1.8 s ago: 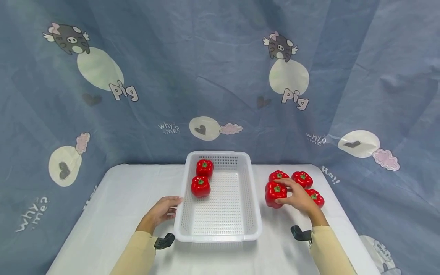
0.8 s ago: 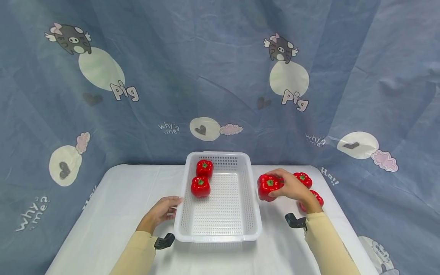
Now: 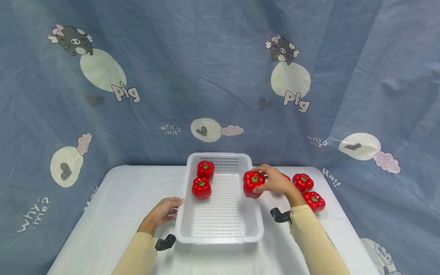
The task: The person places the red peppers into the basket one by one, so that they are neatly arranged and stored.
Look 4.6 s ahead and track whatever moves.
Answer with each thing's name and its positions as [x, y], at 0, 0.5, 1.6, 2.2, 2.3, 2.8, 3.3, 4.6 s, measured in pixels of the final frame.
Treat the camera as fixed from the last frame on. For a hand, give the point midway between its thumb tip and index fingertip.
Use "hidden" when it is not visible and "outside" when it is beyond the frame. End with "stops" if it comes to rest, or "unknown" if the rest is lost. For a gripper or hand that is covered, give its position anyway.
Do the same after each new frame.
red bell pepper: [254, 184] [242, 185] [219, 195] [211, 200] [210, 201] [208, 207] [203, 210] [200, 217]
right hand: [247, 181] [235, 181] [211, 191] [204, 196] [203, 197] [201, 204] [196, 206] [195, 210]

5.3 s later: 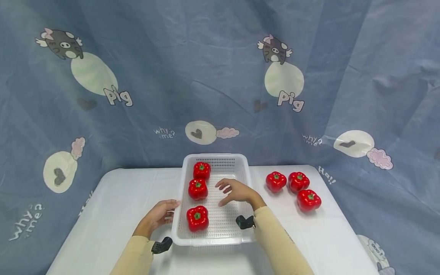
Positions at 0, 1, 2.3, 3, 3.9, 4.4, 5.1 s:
red bell pepper: [276, 182] [276, 182] [276, 182] [275, 182] [272, 186] [269, 188] [269, 183]
right hand: [211, 195] [245, 175] [265, 175] [268, 179] [266, 183] [263, 184] [263, 180]

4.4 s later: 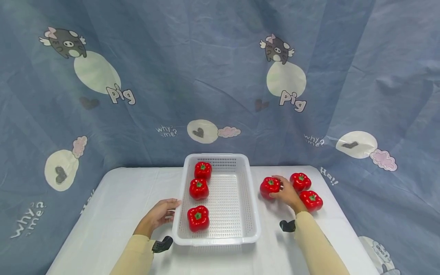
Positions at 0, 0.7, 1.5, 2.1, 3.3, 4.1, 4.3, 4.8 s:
red bell pepper: [270, 188] [270, 183] [264, 172] [256, 168] [234, 168] [227, 171] stops
right hand: [265, 184] [265, 180] [259, 170] [251, 166] [229, 164] [223, 168] stops

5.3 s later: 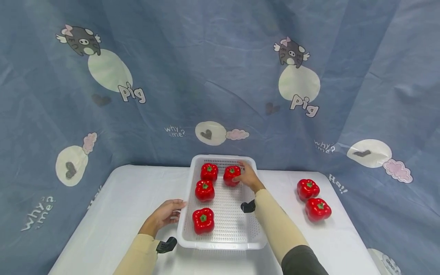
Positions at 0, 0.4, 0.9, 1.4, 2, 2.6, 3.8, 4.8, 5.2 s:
red bell pepper: [318, 209] [318, 209] [318, 209] [318, 209] [318, 209] [318, 209] [320, 210] [313, 209] [305, 204]
right hand: [229, 170] [232, 170] [248, 177] [274, 185] [298, 188] [310, 196] [310, 205] [304, 205] [297, 199]

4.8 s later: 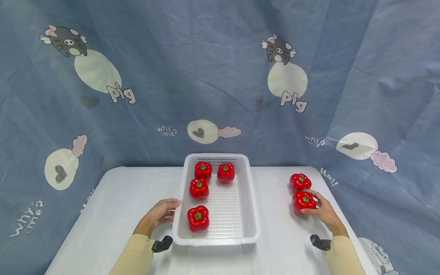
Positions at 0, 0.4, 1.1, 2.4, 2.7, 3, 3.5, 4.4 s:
red bell pepper: [305, 202] [297, 198] [286, 187] [261, 172] [253, 171] [246, 172] [236, 179] [227, 188]
right hand: [296, 199] [290, 194] [278, 183] [254, 169] [246, 168] [239, 169] [228, 174] [219, 183]

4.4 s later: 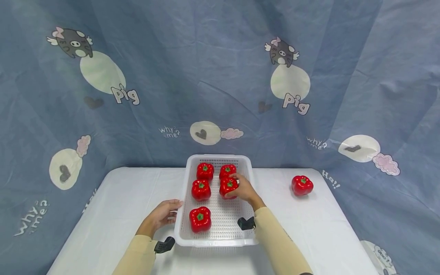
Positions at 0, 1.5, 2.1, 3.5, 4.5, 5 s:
right hand: [221, 184] [222, 186] [241, 179] [289, 179] [293, 185] [293, 187]

